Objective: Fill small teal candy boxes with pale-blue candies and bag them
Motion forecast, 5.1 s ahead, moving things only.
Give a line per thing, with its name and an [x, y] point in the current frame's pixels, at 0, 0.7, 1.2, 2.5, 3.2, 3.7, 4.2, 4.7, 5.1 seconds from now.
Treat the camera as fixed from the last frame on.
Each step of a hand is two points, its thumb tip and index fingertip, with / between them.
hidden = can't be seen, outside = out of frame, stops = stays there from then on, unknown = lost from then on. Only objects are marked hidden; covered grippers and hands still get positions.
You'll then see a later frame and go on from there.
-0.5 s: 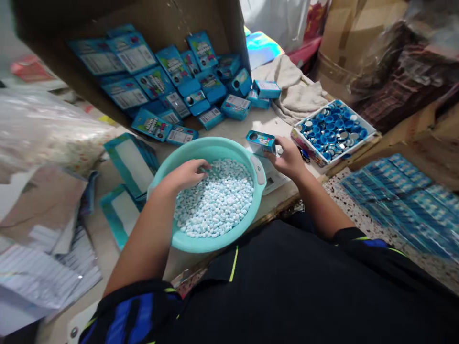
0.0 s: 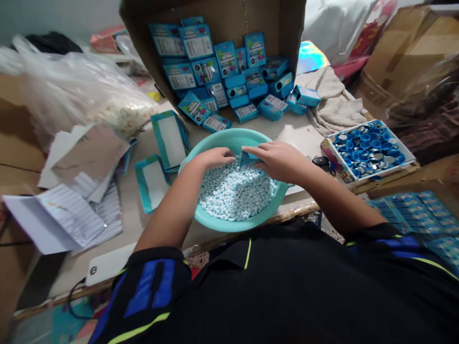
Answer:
small teal candy box: [249, 158] [251, 162] [253, 158] [302, 150] [302, 150] [302, 150] [269, 126] [136, 192] [146, 187]
left hand: [235, 161]/[233, 160] [233, 164]/[234, 161] [235, 167]/[235, 164] [245, 160]/[243, 159] [246, 163]/[242, 161] [200, 144]/[203, 137] [168, 214]/[169, 220] [180, 227]/[178, 230] [179, 227]/[179, 225]
right hand: [257, 163]/[244, 150] [258, 166]/[241, 155] [268, 164]/[257, 137] [325, 160]/[341, 145] [323, 159]/[330, 147] [321, 166]/[340, 150] [262, 135]/[256, 112] [138, 189]/[127, 179] [148, 188]/[145, 181]

